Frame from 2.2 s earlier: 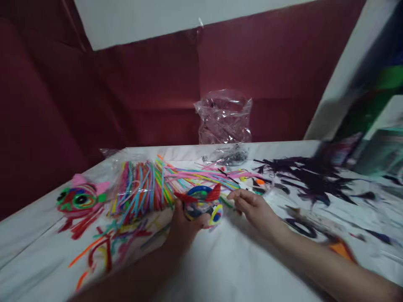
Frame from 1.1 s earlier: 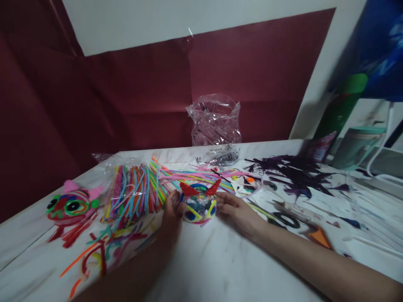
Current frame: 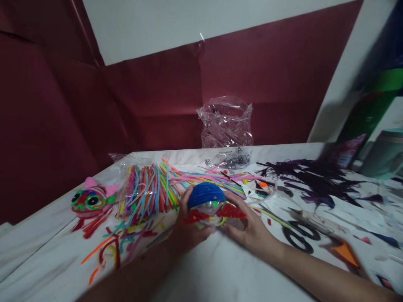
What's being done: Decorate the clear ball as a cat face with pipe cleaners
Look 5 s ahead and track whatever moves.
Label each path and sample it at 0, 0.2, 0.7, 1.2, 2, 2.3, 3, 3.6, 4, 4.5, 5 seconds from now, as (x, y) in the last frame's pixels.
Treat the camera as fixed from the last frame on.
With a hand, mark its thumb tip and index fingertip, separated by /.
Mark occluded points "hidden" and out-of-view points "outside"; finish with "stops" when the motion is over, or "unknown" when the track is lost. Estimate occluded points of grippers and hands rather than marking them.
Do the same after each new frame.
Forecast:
clear ball cat head with red ears and blue back: (207, 207) (206, 207) (208, 207) (209, 209) (211, 211) (212, 211) (210, 208) (215, 212) (213, 210) (210, 208) (210, 208)
left hand: (211, 227)/(191, 189) (209, 226)/(193, 189) (209, 225)/(194, 189) (211, 226)/(198, 190) (214, 231)/(200, 193) (216, 231)/(203, 195) (209, 215)/(201, 199) (213, 222)/(206, 200) (210, 219)/(205, 199) (207, 214)/(203, 200) (209, 211)/(204, 198)
right hand: (224, 223)/(223, 196) (227, 220)/(222, 196) (229, 213)/(226, 208) (234, 210)/(226, 213) (229, 210)/(224, 213) (229, 210)/(225, 215) (235, 189)/(234, 194) (229, 200)/(228, 204) (232, 195)/(228, 196) (232, 202)/(220, 200) (233, 204)/(219, 200)

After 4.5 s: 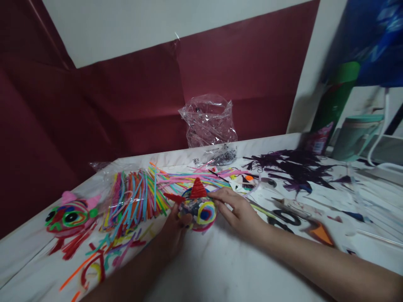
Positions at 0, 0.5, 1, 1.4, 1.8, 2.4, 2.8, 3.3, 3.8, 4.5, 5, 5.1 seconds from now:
left hand: (194, 216)/(191, 202) (195, 213)/(191, 199) (198, 216)/(188, 204) (203, 223)/(190, 204) (202, 221)/(187, 203) (205, 225)/(192, 202) (195, 212)/(187, 204) (199, 218)/(187, 197) (200, 216)/(181, 193) (169, 199)/(172, 203) (166, 225)/(163, 238) (159, 241)/(154, 256)
right hand: (217, 200)/(206, 200) (219, 202)/(205, 201) (220, 206)/(206, 204) (218, 213)/(202, 208) (220, 205)/(212, 199) (212, 204)/(212, 206) (220, 194)/(218, 193) (206, 219)/(204, 199) (206, 218)/(205, 197) (223, 204)/(223, 204) (221, 198)/(220, 201) (221, 196)/(219, 198)

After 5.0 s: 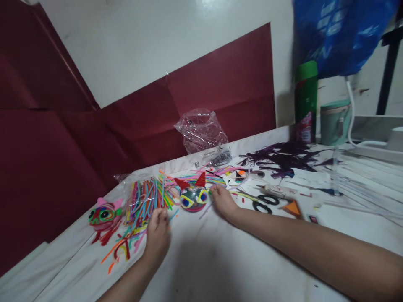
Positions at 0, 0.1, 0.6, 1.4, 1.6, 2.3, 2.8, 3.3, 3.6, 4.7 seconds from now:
left hand: (166, 209)/(166, 220) (162, 219)/(161, 232) (195, 203)/(180, 189) (188, 206)/(176, 190) (192, 206)/(176, 191) (180, 200)/(178, 194) (180, 200)/(176, 192) (174, 199)/(178, 193) (174, 200)/(178, 190) (194, 209)/(174, 192)
right hand: (212, 190)/(211, 192) (212, 189)/(210, 190) (203, 202)/(199, 195) (201, 201)/(197, 193) (200, 204)/(195, 194) (203, 205)/(197, 196) (200, 204)/(195, 194) (201, 198)/(198, 195) (198, 194)/(201, 197) (197, 202)/(196, 196)

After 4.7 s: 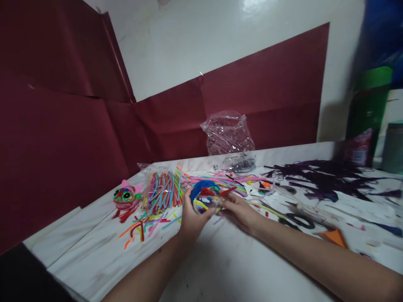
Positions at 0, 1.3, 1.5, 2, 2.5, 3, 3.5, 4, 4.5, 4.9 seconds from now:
clear ball cat head with red ears and blue back: (206, 198) (210, 205) (210, 205) (211, 207) (208, 206) (210, 208) (211, 208) stops
left hand: (212, 208)/(194, 187) (201, 195)/(196, 189) (202, 196)/(198, 191) (204, 197)/(201, 193) (202, 194)/(201, 194) (207, 196)/(202, 194) (206, 195)/(203, 195) (204, 195)/(203, 197) (201, 197)/(195, 196) (201, 198)/(204, 198)
right hand: (217, 202)/(216, 196) (212, 217)/(213, 189) (212, 219)/(213, 191) (214, 219)/(213, 193) (216, 202)/(213, 193) (220, 199)/(219, 202) (220, 199)/(219, 200) (211, 216)/(212, 193) (213, 213)/(214, 194) (211, 219)/(214, 193)

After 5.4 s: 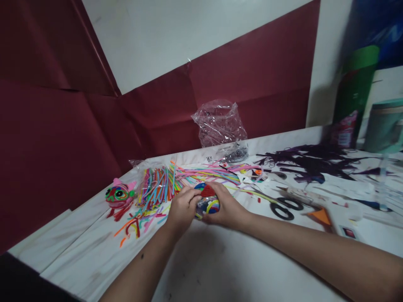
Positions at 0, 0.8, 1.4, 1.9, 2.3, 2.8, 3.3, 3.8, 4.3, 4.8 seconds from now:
clear ball cat head with red ears and blue back: (206, 202) (208, 199) (206, 198) (205, 197) (204, 196) (205, 198) (203, 196) stops
left hand: (199, 196)/(204, 196) (196, 193)/(198, 189) (200, 194)/(198, 186) (193, 193)/(200, 184) (193, 195)/(195, 181) (197, 197)/(194, 182) (195, 194)/(187, 182) (190, 194)/(194, 181) (191, 196)/(193, 180) (193, 194)/(189, 179)
right hand: (203, 217)/(202, 184) (205, 208)/(206, 184) (207, 194)/(207, 179) (214, 179)/(209, 183) (214, 180)/(210, 182) (211, 185)/(211, 181) (214, 180)/(211, 183) (214, 182)/(214, 187) stops

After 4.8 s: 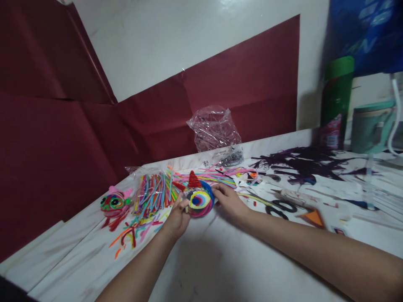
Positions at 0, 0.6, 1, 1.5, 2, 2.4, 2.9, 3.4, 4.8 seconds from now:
clear ball cat head with red ears and blue back: (199, 200) (201, 201) (200, 199) (201, 197) (200, 205) (198, 208) (197, 210) (199, 206) (199, 203)
left hand: (189, 200)/(186, 185) (202, 205)/(188, 188) (204, 207)/(189, 188) (208, 212)/(189, 187) (192, 200)/(190, 195) (190, 204)/(187, 200) (190, 201)/(186, 201) (187, 196)/(186, 197) (191, 199)/(191, 192)
right hand: (210, 189)/(209, 192) (205, 204)/(204, 191) (208, 201)/(207, 191) (213, 206)/(207, 191) (213, 212)/(204, 192) (210, 215)/(202, 198) (207, 214)/(201, 200) (204, 206)/(204, 198) (207, 193)/(207, 188)

